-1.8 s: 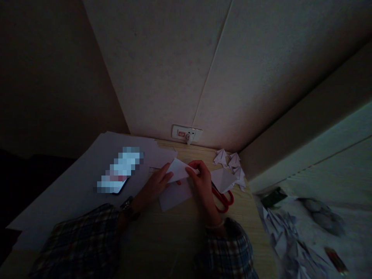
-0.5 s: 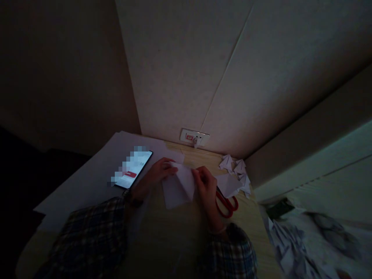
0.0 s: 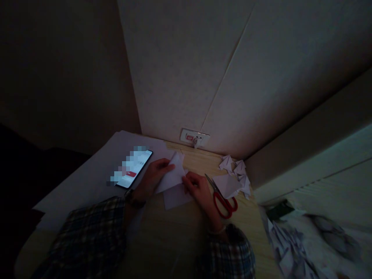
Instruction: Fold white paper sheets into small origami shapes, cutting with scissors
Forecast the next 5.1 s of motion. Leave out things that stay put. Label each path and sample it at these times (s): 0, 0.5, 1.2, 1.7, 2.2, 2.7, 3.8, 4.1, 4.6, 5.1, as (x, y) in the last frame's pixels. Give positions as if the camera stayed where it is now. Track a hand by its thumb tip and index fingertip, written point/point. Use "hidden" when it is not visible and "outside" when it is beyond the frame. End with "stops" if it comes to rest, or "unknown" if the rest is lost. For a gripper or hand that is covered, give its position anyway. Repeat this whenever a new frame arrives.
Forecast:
white paper sheet with fold creases: (173, 175) (170, 180) (168, 185) (178, 171) (183, 168) (185, 165) (191, 164) (188, 165) (172, 179) (169, 186)
left hand: (175, 166)/(173, 169) (173, 165)/(171, 168) (168, 159)/(166, 166) (178, 169)/(172, 175) (178, 169)/(174, 173) (178, 169)/(173, 172) (176, 168)/(173, 172) (175, 166)/(172, 173) (175, 164)/(169, 171) (172, 163)/(169, 166)
right hand: (181, 176)/(185, 189) (179, 182)/(186, 195) (178, 182)/(185, 196) (188, 175)/(191, 188) (191, 173)/(193, 186) (192, 172)/(193, 185) (199, 170)/(199, 182) (195, 171)/(196, 184) (183, 179)/(188, 192) (178, 183)/(184, 196)

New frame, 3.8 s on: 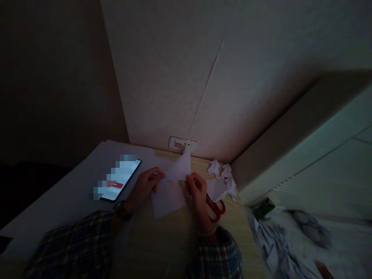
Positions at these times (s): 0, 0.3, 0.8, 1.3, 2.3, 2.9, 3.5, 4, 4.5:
white paper sheet with fold creases: (181, 169) (177, 171) (162, 185) (159, 193) (169, 175) (177, 172) (182, 168) (173, 174) (166, 181)
left hand: (166, 174)/(163, 179) (165, 172)/(162, 180) (164, 171)/(159, 178) (162, 170)/(159, 173) (168, 173)/(162, 182) (169, 176)/(165, 182) (166, 173)/(163, 180) stops
right hand: (188, 175)/(189, 187) (184, 176)/(186, 188) (173, 184)/(178, 197) (168, 189)/(175, 202) (179, 179)/(181, 191) (185, 176)/(186, 188) (187, 175)/(189, 187) (179, 179)/(182, 191) (174, 182)/(179, 196)

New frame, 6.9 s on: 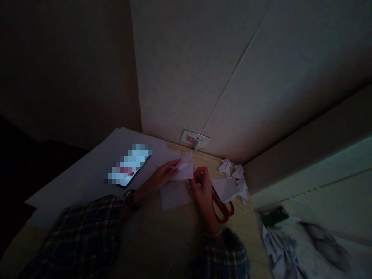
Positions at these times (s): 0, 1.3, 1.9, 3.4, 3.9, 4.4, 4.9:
white paper sheet with fold creases: (184, 168) (184, 171) (174, 172) (179, 167) (177, 167) stops
left hand: (180, 171)/(182, 163) (176, 169)/(173, 157) (172, 164)/(168, 150) (175, 165)/(175, 163) (173, 162)/(174, 161) stops

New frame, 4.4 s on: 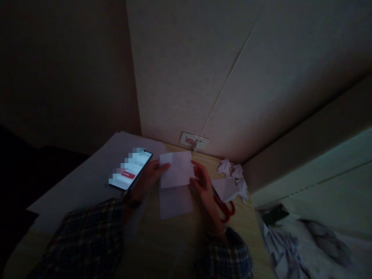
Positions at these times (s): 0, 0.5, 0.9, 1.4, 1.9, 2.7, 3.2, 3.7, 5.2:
white paper sheet with fold creases: (177, 169) (177, 169) (180, 173) (182, 181) (183, 182) (185, 170) (180, 168) (178, 169) (182, 171)
left hand: (173, 163)/(173, 163) (173, 164)/(173, 164) (176, 166)/(174, 170) (179, 172)/(177, 175) unknown
right hand: (191, 178)/(193, 163) (195, 176)/(194, 164) (196, 177)/(193, 166) (200, 174)/(198, 167) (203, 172)/(202, 172) (201, 170)/(205, 171) (190, 177)/(192, 165) (193, 174)/(195, 164) (196, 172)/(196, 176)

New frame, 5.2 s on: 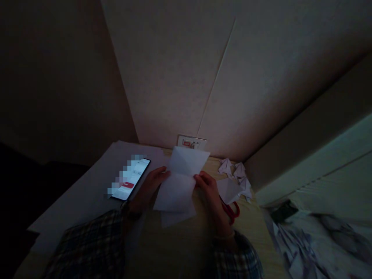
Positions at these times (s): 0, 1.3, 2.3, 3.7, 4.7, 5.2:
white paper sheet with fold creases: (181, 177) (179, 175) (179, 187) (183, 189) (179, 204) (181, 189)
right hand: (195, 176)/(195, 181) (196, 177)/(200, 164) (199, 177)/(195, 176) (200, 176)/(195, 172) unknown

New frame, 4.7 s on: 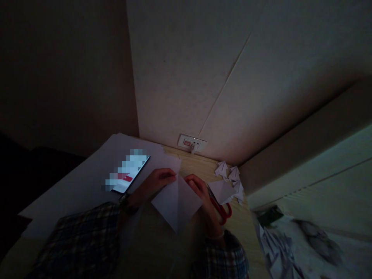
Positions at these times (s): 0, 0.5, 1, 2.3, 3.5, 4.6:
white paper sheet with fold creases: (177, 201) (180, 187) (173, 184) (172, 204) (183, 186) (182, 174)
left hand: (177, 177)/(177, 180) (172, 169)/(171, 171) (170, 166)/(168, 168) (181, 183)/(178, 185) (178, 175)/(184, 173) (181, 180)/(180, 180)

